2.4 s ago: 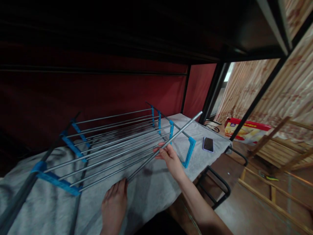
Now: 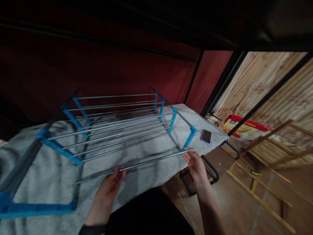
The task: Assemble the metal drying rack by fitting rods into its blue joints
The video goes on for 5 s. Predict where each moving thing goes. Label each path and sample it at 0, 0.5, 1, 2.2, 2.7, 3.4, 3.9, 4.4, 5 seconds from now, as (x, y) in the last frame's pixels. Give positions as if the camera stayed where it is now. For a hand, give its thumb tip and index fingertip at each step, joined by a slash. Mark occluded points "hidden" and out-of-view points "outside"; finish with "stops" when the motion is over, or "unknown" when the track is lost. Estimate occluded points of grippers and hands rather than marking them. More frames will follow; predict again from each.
silver metal rod: (144, 163) (148, 164) (149, 168) (150, 176) (147, 177) (140, 179) (144, 182) (144, 177) (137, 165)

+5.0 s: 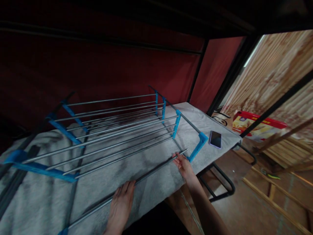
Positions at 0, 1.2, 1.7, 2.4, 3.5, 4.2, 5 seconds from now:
silver metal rod: (138, 180) (141, 178) (142, 179) (140, 180) (135, 182) (134, 186) (135, 183)
left hand: (130, 191)/(136, 183) (117, 199)/(123, 188) (115, 202)/(122, 189) (116, 203)/(123, 190) (117, 200)/(122, 189) (117, 200)/(121, 192) (114, 201)/(120, 189)

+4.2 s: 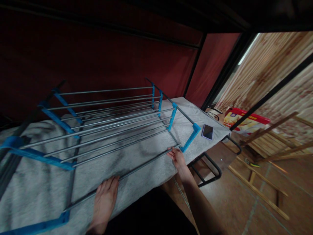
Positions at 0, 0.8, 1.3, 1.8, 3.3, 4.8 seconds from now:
silver metal rod: (131, 172) (132, 170) (132, 172) (141, 168) (142, 171) (142, 171)
left hand: (115, 185)/(119, 178) (112, 186)/(118, 176) (113, 186)/(119, 178) (116, 187)/(121, 179) (123, 188)/(124, 185) (122, 189)/(124, 185)

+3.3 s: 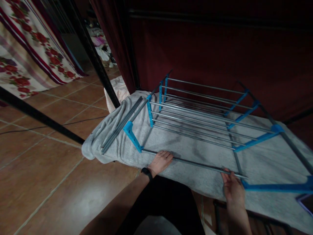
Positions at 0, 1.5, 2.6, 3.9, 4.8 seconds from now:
silver metal rod: (189, 162) (189, 162) (186, 160) (183, 159) (178, 166)
left hand: (172, 161)/(172, 160) (172, 161)/(172, 159) (177, 162)/(181, 158) (162, 156)/(165, 152) unknown

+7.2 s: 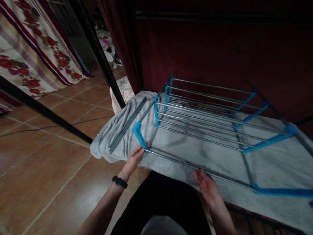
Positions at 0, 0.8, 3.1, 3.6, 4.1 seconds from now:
silver metal rod: (191, 165) (190, 166) (183, 179) (183, 176) (182, 174)
metal drying rack with blue joints: (198, 123) (197, 123) (208, 119) stops
right hand: (202, 171)/(201, 170) (189, 171)/(185, 172) (187, 183)/(188, 181) (188, 181)/(188, 178) (189, 179)/(190, 177)

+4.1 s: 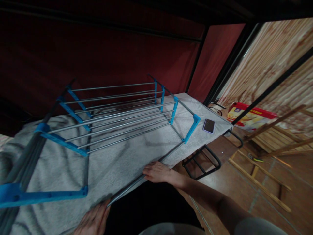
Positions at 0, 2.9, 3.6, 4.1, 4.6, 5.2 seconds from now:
silver metal rod: (138, 181) (136, 176) (138, 172) (139, 169) (143, 168) (142, 168)
metal drying rack with blue joints: (132, 118) (132, 118) (132, 118) (131, 120) (124, 128) (124, 128)
right hand: (145, 179)/(147, 175) (135, 180)/(135, 178) (189, 146)/(189, 140) (187, 147)/(185, 142) (181, 152)/(183, 145) (131, 179)/(118, 180)

